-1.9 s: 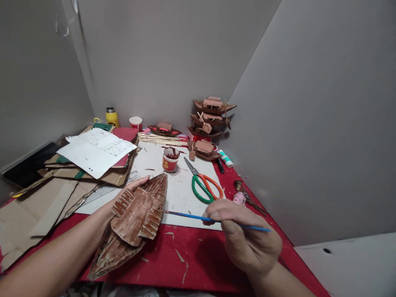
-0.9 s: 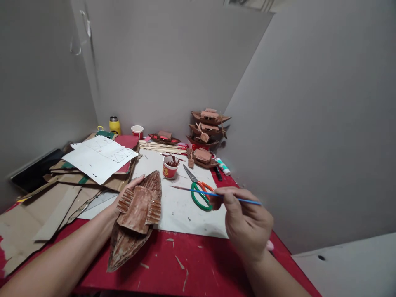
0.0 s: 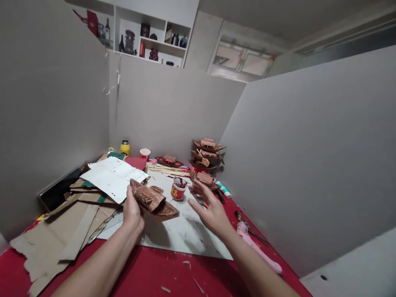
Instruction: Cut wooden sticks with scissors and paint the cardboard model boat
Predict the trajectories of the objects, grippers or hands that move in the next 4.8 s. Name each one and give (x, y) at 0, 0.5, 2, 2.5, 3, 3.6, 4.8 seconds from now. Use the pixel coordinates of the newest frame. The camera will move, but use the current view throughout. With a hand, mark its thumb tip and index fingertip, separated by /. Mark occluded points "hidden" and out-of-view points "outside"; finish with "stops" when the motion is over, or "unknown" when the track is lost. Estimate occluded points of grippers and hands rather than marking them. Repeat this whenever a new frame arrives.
brown cardboard model boat: (161, 212) (167, 209) (174, 221) (174, 221) (174, 221) (174, 221) (178, 227)
right hand: (189, 198)/(193, 180) (179, 232)/(196, 194) (230, 285)/(221, 267) (231, 289)/(220, 272) (234, 292)/(222, 274) (240, 296)/(226, 277) (216, 216)/(209, 211)

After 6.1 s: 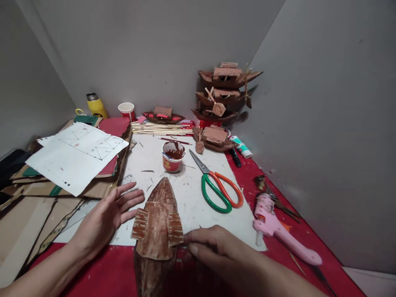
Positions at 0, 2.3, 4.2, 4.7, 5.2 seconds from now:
brown cardboard model boat: (158, 233) (159, 230) hidden (143, 217) (155, 203)
right hand: (189, 246)/(190, 269) outside (214, 266)/(213, 280) outside (202, 242)/(202, 245)

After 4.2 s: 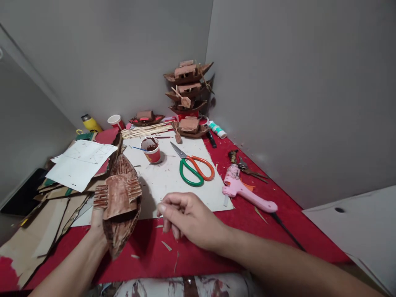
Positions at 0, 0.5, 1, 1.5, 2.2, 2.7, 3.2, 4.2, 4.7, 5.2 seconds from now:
brown cardboard model boat: hidden (125, 199) (135, 189) (147, 197) (143, 196) stops
white paper template sheet: (82, 163) (82, 163) (82, 163) (82, 163) (82, 163) (82, 163) (82, 163) (76, 162) (66, 167) (71, 165)
right hand: (155, 207)/(162, 219) (135, 236)/(147, 245) (170, 206)/(170, 209) (180, 186)/(183, 191) (186, 164)/(196, 181) (184, 183)/(183, 193) (187, 207)/(191, 227) (185, 198)/(183, 181) (185, 199)/(182, 181) (184, 188)/(184, 169)

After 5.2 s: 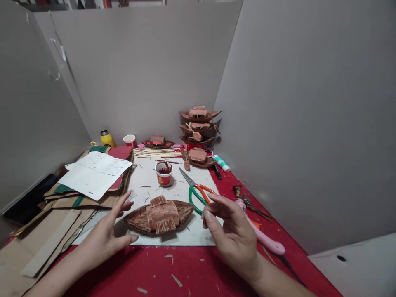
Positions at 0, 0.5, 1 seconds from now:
brown cardboard model boat: (160, 216) (161, 216) (167, 223)
left hand: (132, 232)/(129, 193) (138, 230)/(138, 192) (146, 238)/(142, 198)

